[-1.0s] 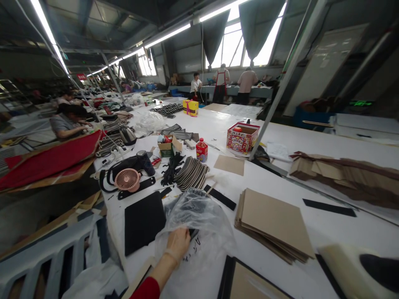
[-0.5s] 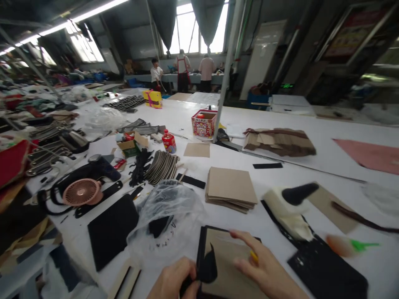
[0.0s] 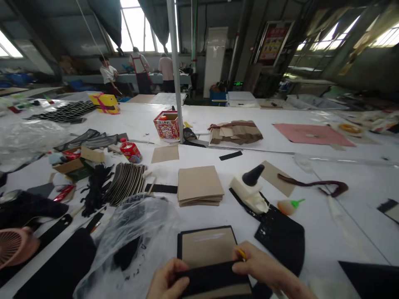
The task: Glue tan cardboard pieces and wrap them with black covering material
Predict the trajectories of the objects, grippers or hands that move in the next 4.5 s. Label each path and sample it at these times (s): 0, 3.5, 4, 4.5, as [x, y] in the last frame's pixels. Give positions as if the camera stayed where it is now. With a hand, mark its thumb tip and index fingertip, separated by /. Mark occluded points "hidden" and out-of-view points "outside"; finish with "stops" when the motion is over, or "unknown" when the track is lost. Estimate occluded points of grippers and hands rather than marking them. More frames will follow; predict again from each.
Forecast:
yellow-handled glue brush: [241, 253] hidden [257, 278] [248, 268]
black fabric strip: [212, 277] [199, 258] hidden hidden
black covering sheet: hidden outside [212, 268] [210, 263]
left hand: [187, 272]/[185, 269] outside/[154, 297] [187, 267]/[179, 275] [182, 266]/[177, 275]

